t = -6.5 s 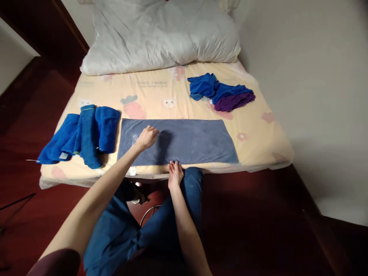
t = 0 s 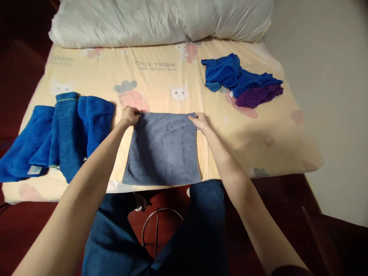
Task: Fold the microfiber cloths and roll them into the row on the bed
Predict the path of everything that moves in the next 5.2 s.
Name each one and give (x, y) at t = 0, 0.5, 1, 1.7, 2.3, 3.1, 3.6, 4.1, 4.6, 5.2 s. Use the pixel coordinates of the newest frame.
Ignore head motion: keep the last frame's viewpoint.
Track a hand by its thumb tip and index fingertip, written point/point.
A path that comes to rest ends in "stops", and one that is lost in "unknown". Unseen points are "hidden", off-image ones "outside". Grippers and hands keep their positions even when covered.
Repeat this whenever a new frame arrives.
grey-blue microfiber cloth: (164, 148) (164, 142) (162, 146) (162, 146) (162, 146) (162, 145) (159, 154) (160, 158) stops
left hand: (141, 116)/(141, 114) (133, 110)/(132, 104) (159, 130)/(158, 119) (139, 166)/(136, 151) (116, 205)/(122, 193) (123, 184)/(131, 177) (121, 194)/(126, 184) (121, 190)/(123, 185) (122, 186)/(124, 182) (124, 183)/(125, 180)
right hand: (188, 117)/(190, 119) (188, 112)/(190, 116) (168, 127)/(167, 116) (181, 157)/(180, 144) (201, 189)/(195, 179) (198, 175)/(190, 171) (198, 183)/(192, 177) (196, 176)/(193, 171) stops

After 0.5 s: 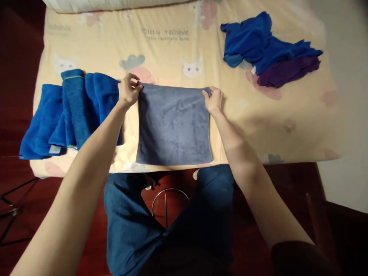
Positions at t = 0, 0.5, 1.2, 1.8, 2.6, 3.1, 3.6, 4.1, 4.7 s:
grey-blue microfiber cloth: (174, 124) (173, 128) (173, 128) (173, 128) (173, 127) (171, 136) (172, 140) stops
left hand: (142, 87)/(140, 81) (170, 110)/(169, 98) (151, 148)/(147, 132) (132, 182)/(137, 172) (136, 164)/(144, 158) (136, 173)/(139, 164) (136, 169)/(137, 165) (136, 166)/(137, 163) (137, 163)/(138, 160)
right hand: (203, 90)/(204, 95) (180, 108)/(179, 95) (193, 140)/(193, 126) (213, 171)/(207, 162) (210, 158)/(202, 154) (210, 166)/(204, 160) (208, 159)/(205, 154) stops

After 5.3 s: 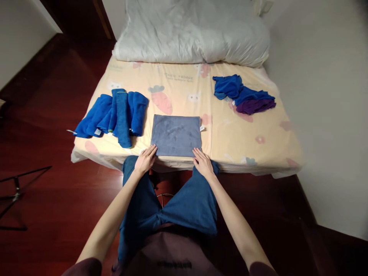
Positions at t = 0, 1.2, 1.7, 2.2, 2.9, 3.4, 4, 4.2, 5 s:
grey-blue microfiber cloth: (177, 136) (176, 138) (175, 142) (176, 142) (176, 142) (176, 141) (175, 143) (175, 143) (175, 146)
left hand: (155, 157)/(159, 147) (148, 154)/(151, 149) (149, 150)/(149, 147) (150, 151)/(149, 148) (151, 156)/(155, 152) (151, 157)/(157, 147) (147, 157)/(153, 149) (148, 153)/(150, 147) (148, 151)/(148, 148)
right hand: (196, 158)/(192, 150) (202, 157)/(198, 152) (202, 152)/(200, 153) (201, 152)/(200, 152) (199, 158)/(196, 153) (198, 157)/(194, 148) (202, 158)/(196, 152) (200, 156)/(196, 150) (200, 153)/(200, 150)

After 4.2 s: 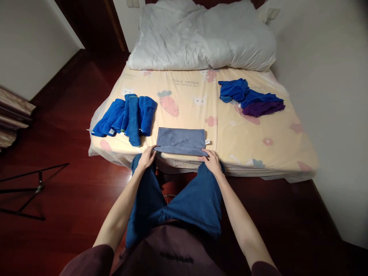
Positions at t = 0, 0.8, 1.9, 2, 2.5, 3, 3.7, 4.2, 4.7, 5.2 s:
grey-blue microfiber cloth: (181, 143) (181, 146) (181, 146) (181, 146) (180, 145) (180, 149) stops
left hand: (156, 151)/(158, 146) (156, 149)/(156, 147) (157, 153)/(163, 146) (160, 154)/(163, 145) (157, 154)/(162, 145) (154, 155)/(160, 147) (155, 148)/(154, 145) (155, 146)/(154, 144) (163, 150)/(164, 141) (167, 153)/(166, 143)
right hand: (205, 156)/(201, 150) (204, 153)/(205, 150) (203, 156)/(198, 150) (201, 157)/(197, 149) (202, 158)/(197, 148) (204, 159)/(199, 152) (204, 153)/(203, 153) (204, 152)/(202, 152) (196, 152)/(196, 143) (197, 155)/(196, 145)

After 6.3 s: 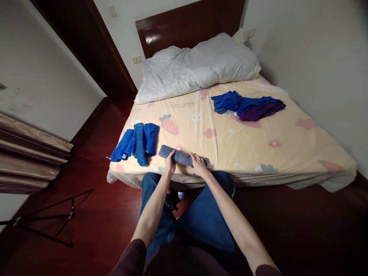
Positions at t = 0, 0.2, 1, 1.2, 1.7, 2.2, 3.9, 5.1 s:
grey-blue microfiber cloth: (182, 157) (175, 146) (155, 141) (156, 145) (159, 149) (163, 143) (158, 142) (158, 142)
purple microfiber cloth: (260, 112) (260, 112) (260, 112) (260, 112) (260, 112) (260, 112) (260, 112) (216, 159)
left hand: (175, 151)/(173, 151) (176, 144)/(175, 139) (155, 139)/(153, 132) (155, 141)/(154, 137) (159, 146)/(158, 142) (160, 134)/(158, 126) (201, 157)/(204, 150) (203, 181)/(207, 173)
right hand: (190, 166)/(189, 153) (184, 162)/(182, 147) (152, 155)/(156, 150) (152, 156)/(156, 152) (154, 157)/(158, 154) (158, 152)/(163, 145) (257, 117)/(248, 124) (206, 182)/(205, 175)

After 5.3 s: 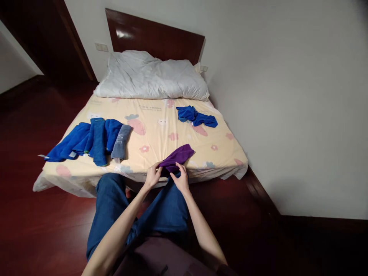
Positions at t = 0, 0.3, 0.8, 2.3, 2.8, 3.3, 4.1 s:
purple microfiber cloth: (177, 158) (162, 166) (152, 168) (108, 191) (114, 205) (134, 195) (177, 158)
left hand: (163, 165)/(165, 162) (150, 158)/(153, 156) (143, 165)/(142, 159) (50, 197)/(59, 182) unknown
right hand: (173, 172)/(176, 162) (176, 167)/(172, 163) (190, 151)/(187, 153) (206, 192)/(202, 190) (195, 216)/(193, 217) (220, 177)/(220, 176) (262, 163)/(260, 163)

